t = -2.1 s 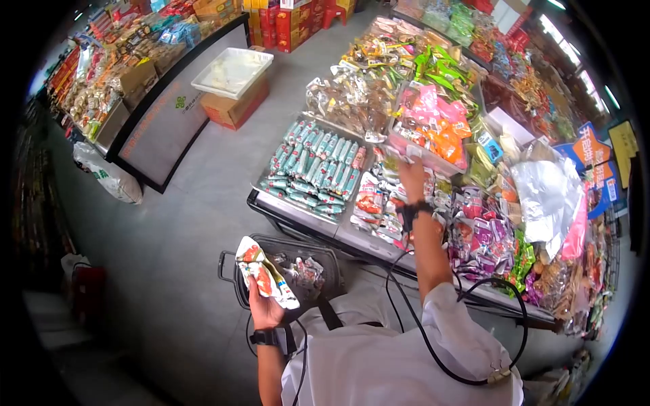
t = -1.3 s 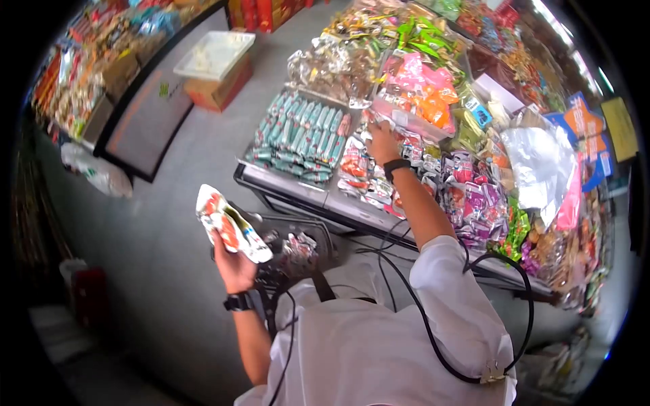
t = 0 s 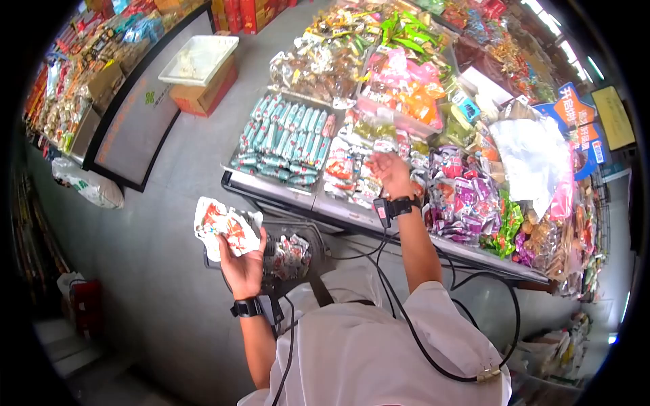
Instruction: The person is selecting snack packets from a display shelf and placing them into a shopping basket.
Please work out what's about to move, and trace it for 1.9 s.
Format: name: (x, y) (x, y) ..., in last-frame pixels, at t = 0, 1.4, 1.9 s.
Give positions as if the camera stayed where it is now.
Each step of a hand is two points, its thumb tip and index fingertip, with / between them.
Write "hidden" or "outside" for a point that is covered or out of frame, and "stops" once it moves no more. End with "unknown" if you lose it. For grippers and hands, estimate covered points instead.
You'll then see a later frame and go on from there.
bunch of red-and-white snack packets: (225, 228) (271, 209) (262, 229)
left hand: (217, 234)/(226, 216) (256, 219)/(275, 206) (256, 222)/(270, 209)
right hand: (389, 149)/(381, 151) (303, 215)/(298, 203) (414, 165)/(409, 165)

